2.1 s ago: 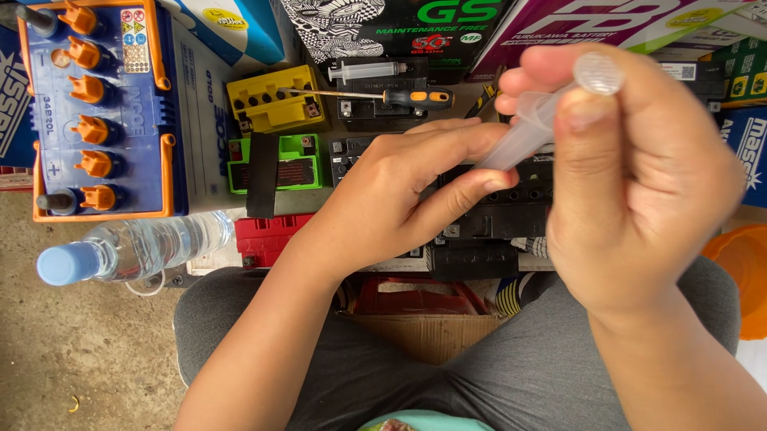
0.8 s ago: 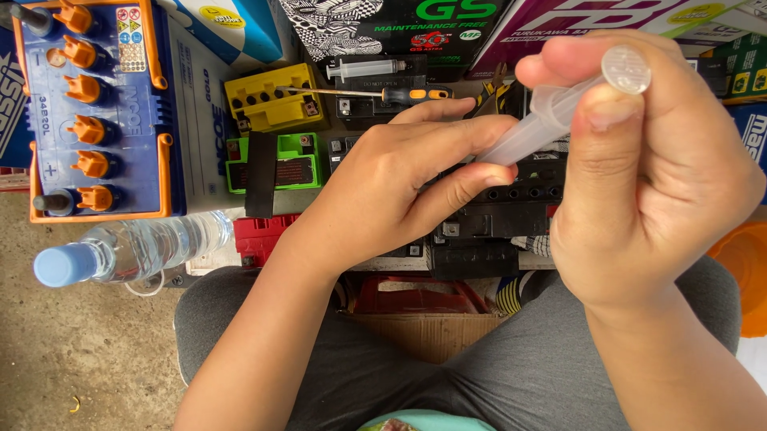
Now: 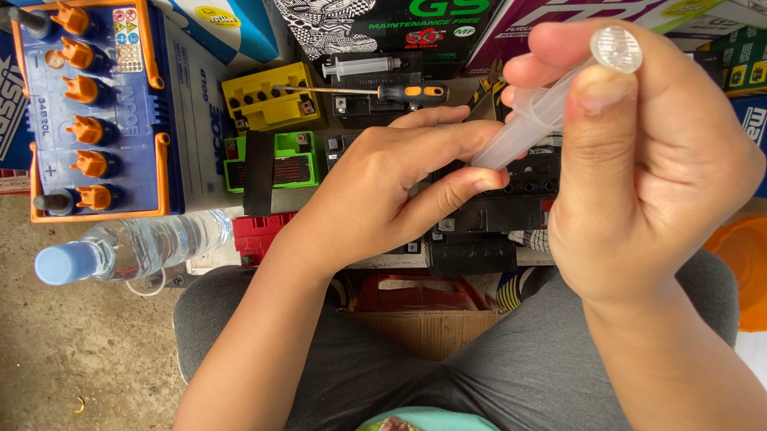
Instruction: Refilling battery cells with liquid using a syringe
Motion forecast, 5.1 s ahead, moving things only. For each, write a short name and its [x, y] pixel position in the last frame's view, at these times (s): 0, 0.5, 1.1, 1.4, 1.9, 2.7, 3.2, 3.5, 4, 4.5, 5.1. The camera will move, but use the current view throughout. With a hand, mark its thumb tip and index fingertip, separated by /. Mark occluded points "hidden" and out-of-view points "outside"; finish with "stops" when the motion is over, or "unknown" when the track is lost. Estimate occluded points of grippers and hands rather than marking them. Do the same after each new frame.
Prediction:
large clear syringe with green needle hub: [536, 117] [538, 124] [544, 120] [556, 115] [615, 89] [630, 114] [593, 129] [588, 131] [579, 140] [564, 145] [556, 149]
left hand: [490, 182]/[512, 148] [492, 184]/[511, 159] [489, 181]/[508, 130] [496, 179]/[515, 125] [449, 151]/[479, 77] [460, 255]/[473, 132] [459, 254]/[475, 137] stops
right hand: [604, 69]/[553, 42] [608, 77]/[557, 49] [610, 75]/[565, 37] [537, 119]/[573, 31] [625, 77]/outside [627, 108]/[597, 97] [598, 127]/[749, 23] [604, 126]/[728, 34] [593, 133]/[680, 61] [585, 137]/[645, 75] [586, 131]/[621, 87]

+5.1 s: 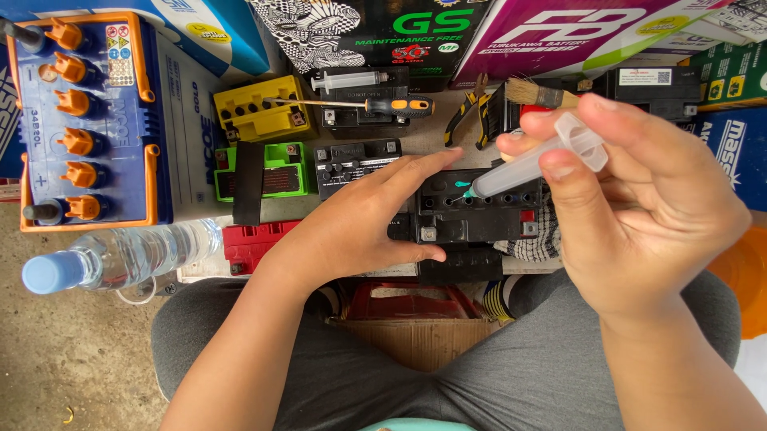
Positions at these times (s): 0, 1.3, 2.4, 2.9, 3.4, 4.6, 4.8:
large clear syringe with green needle hub: [531, 164] outside [758, 314] [766, 311] [765, 307] [748, 300] [752, 301]
left hand: [442, 264]/[457, 154] outside [709, 321]/[721, 321] [709, 324]/[725, 314] [716, 319]/[726, 314] [704, 297]/[712, 301] [707, 297]/[714, 304]
right hand: [559, 147]/[589, 107] outside [724, 320]/[752, 315] [741, 319]/[757, 311] [740, 316]/[750, 308] [726, 308]/[735, 301] [727, 307]/[738, 301]

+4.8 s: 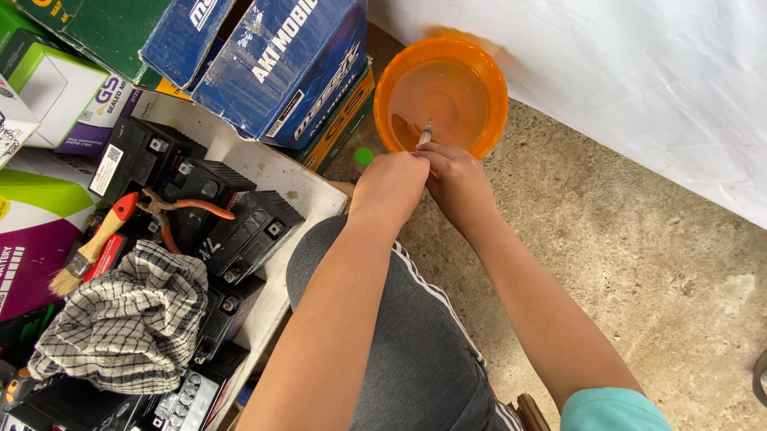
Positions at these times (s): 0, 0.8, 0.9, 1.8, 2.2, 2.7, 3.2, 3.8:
left hand: [395, 180]/[409, 175] [409, 187]/[420, 164] [408, 184]/[420, 164] [394, 161]/[395, 144] [400, 167]/[397, 146] [397, 171]/[395, 151] [394, 170]/[396, 153] [395, 173]/[395, 158]
right hand: [418, 167]/[412, 157] [430, 167]/[424, 160] [430, 167]/[424, 160] [407, 164]/[402, 157] [403, 163]/[398, 154] [403, 162]/[402, 151] [402, 158]/[401, 144] [408, 155]/[404, 139]

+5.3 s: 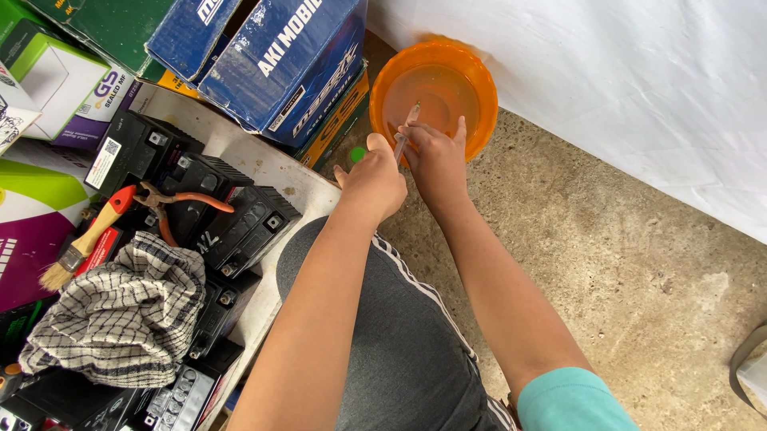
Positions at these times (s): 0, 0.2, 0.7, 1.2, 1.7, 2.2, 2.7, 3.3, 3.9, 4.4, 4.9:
large clear syringe with green needle hub: [404, 135] [404, 136] [406, 136] [405, 136] [405, 136] [405, 135] [404, 137] [448, 141] [236, 293] outside outside
left hand: [391, 173]/[387, 160] [393, 174]/[387, 162] [392, 174]/[386, 161] [391, 173]/[383, 158] [392, 175]/[378, 151] [391, 176]/[375, 152] [389, 177]/[379, 161] [357, 176]/[356, 149] [212, 337]/[173, 320] outside outside
right hand: [403, 146]/[400, 131] [404, 147]/[400, 132] [405, 147]/[402, 133] [404, 148]/[402, 133] [405, 147]/[402, 133] [404, 146]/[401, 134] [400, 149]/[400, 138] [446, 146]/[448, 125] [237, 297]/[235, 251] outside outside

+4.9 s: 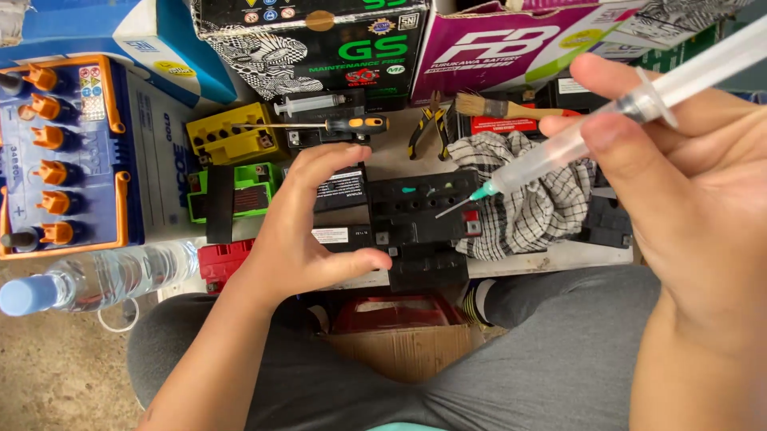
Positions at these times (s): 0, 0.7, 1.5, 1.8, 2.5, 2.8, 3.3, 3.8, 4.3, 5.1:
large clear syringe with green needle hub: [593, 132] [521, 118] [505, 125] [501, 136] [497, 151] [483, 144] [494, 155] [484, 157] [491, 165] [488, 166]
left hand: [388, 266]/[361, 155] [400, 259]/[385, 157] [403, 256]/[389, 150] stops
right hand: [592, 116]/[591, 73] [505, 112]/[527, 103] [485, 132]/[579, 69] [480, 141]/[567, 78] [475, 154]/[501, 175] [484, 155]/[565, 96] [476, 163]/[536, 109] [476, 158]/[576, 110] [482, 162]/[524, 178] [480, 158]/[518, 200]

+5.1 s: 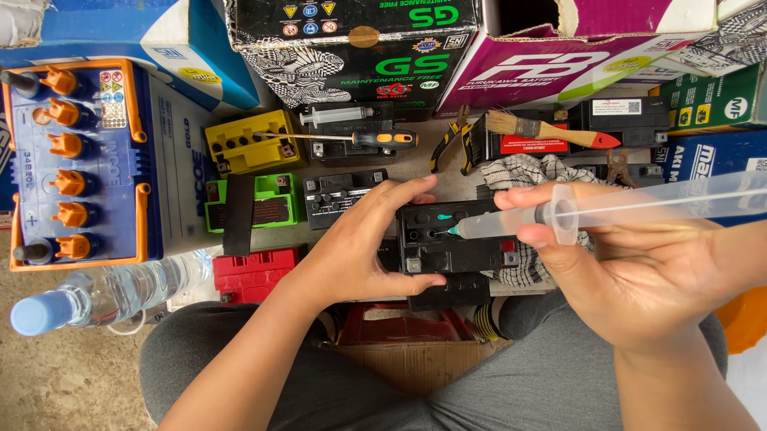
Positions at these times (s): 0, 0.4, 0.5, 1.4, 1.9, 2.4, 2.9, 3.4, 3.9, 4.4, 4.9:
large clear syringe with green needle hub: [551, 215] [553, 211] [552, 213] [547, 223] [544, 224] [545, 212] [541, 222] [539, 224] [537, 224] stops
left hand: [441, 286]/[432, 180] [441, 286]/[433, 180] [441, 286]/[433, 180] [441, 286]/[434, 181] [440, 287]/[433, 182] [442, 287]/[434, 181] [442, 286]/[433, 180] [399, 279]/[383, 133] [443, 296]/[439, 178] [445, 286]/[441, 183] [425, 279]/[413, 173]
right hand: [545, 208]/[582, 254] [540, 212]/outside [534, 212]/outside [533, 226]/[727, 190] [535, 223]/[761, 220] [533, 210]/outside [532, 223]/[759, 207] [526, 219]/[726, 186] [527, 219]/[743, 208] [524, 225]/[720, 207] [513, 222]/[707, 196]

